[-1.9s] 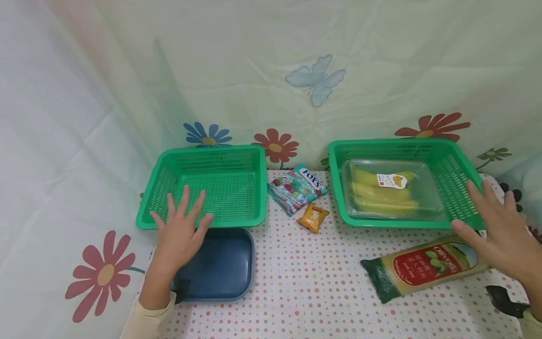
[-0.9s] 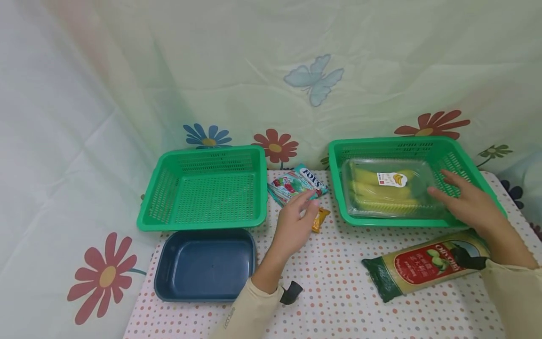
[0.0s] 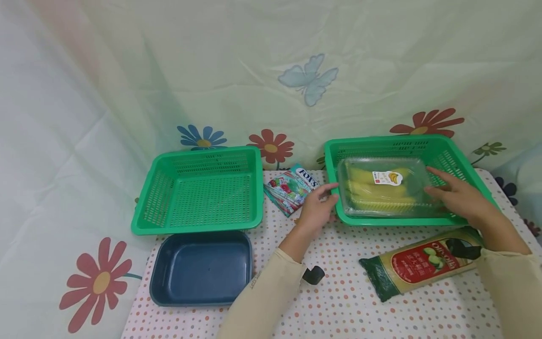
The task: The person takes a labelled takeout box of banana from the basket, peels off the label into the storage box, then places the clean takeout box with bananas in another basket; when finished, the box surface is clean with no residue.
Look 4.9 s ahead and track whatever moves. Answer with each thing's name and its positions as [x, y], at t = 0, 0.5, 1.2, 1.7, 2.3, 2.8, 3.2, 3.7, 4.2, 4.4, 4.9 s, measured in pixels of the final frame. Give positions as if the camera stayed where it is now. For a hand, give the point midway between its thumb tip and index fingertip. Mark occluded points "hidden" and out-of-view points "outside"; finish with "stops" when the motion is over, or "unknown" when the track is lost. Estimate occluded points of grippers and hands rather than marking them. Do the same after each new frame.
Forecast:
clear plastic takeout box of bananas: [388, 186] [388, 186] [400, 179] [407, 192] [389, 252] [371, 284] [348, 288] [327, 280] [316, 273] stops
white banana label sticker: [387, 178] [388, 176] [399, 169] [407, 183] [388, 239] [368, 273] [344, 280] [323, 271] [312, 266] [311, 263] [310, 262]
right hand: [441, 175] [442, 175] [459, 169] [474, 186] [455, 229] [437, 260] [411, 268] [382, 260] [368, 254] stops

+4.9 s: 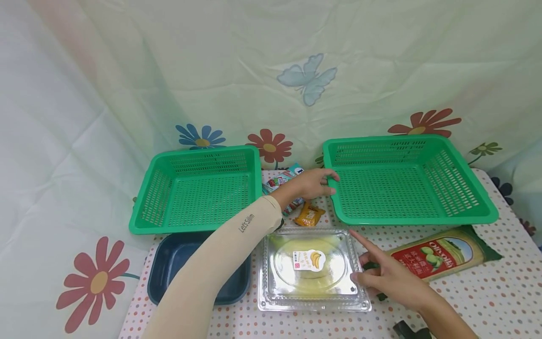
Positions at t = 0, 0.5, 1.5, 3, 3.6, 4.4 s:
left hand: [350, 186] [350, 184] [301, 211] [295, 242] stops
right hand: [364, 250] [364, 250] [341, 243] [313, 258] stops

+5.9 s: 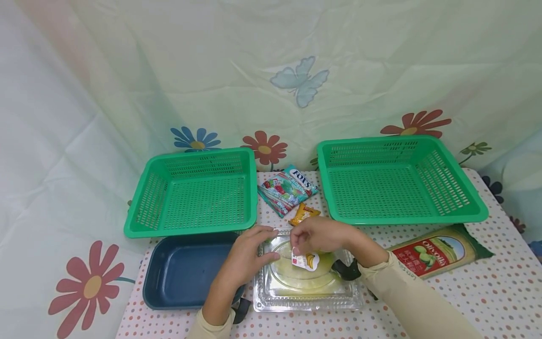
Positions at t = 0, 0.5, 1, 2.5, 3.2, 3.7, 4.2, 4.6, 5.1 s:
white banana label sticker: [305, 260] [306, 259] [306, 257] [306, 255] [308, 250] [304, 253] [296, 249] [282, 242] [256, 236]
right hand: [308, 253] [309, 252] [309, 250] [309, 248] [310, 243] [309, 245] [302, 246] [288, 239] [271, 234]

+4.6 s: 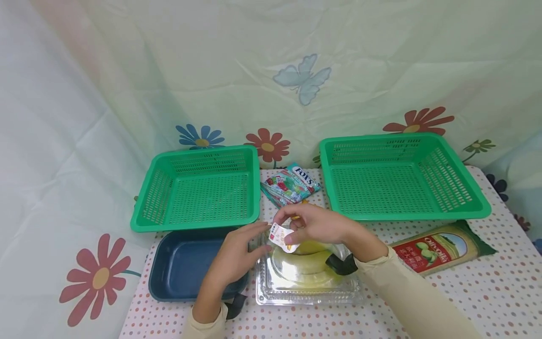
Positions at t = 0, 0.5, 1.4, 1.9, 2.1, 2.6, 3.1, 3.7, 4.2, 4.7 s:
white banana label sticker: [284, 237] [259, 230] [215, 249] [201, 253] [196, 253] [182, 266] [188, 272] stops
left hand: [282, 236] [207, 235] [166, 245] [173, 246] stops
right hand: [290, 234] [273, 229] [228, 250] [211, 249] [201, 243] [186, 258] [188, 266] [192, 265] [194, 263] [201, 265]

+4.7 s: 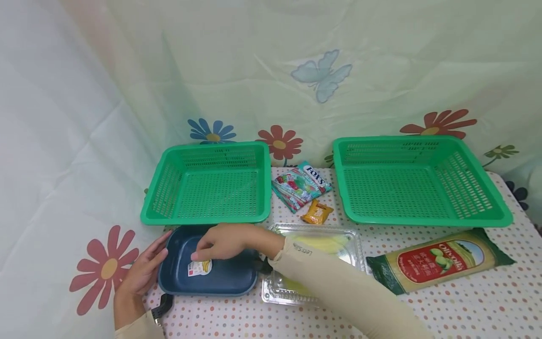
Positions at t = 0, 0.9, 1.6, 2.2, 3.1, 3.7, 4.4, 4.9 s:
clear plastic takeout box of bananas: [315, 265] [315, 265] [315, 265] [315, 265] [317, 266] [321, 268] [311, 251] [269, 204]
left hand: [181, 240] [177, 239] [243, 241] [287, 250] [291, 256] [287, 254] [262, 240] [223, 196]
right hand: [211, 263] [320, 227] [368, 238] [371, 253] [367, 254] [370, 251] [371, 228] [335, 186]

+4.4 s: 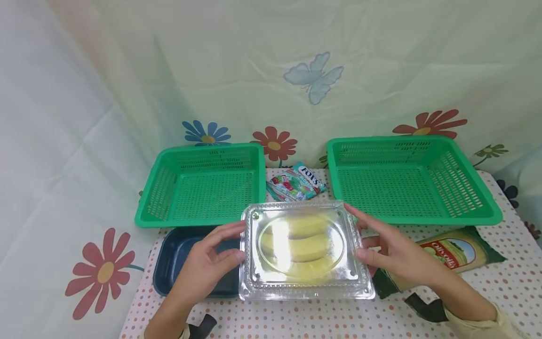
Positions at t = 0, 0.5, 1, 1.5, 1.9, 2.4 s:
clear plastic takeout box of bananas: [304, 250] [262, 204] [225, 184] [206, 181] [203, 184] [203, 188]
left hand: [256, 241] [217, 197] [188, 178] [181, 179] [180, 182] [181, 187]
right hand: [363, 227] [328, 187] [282, 179] [251, 179] [241, 183] [236, 187]

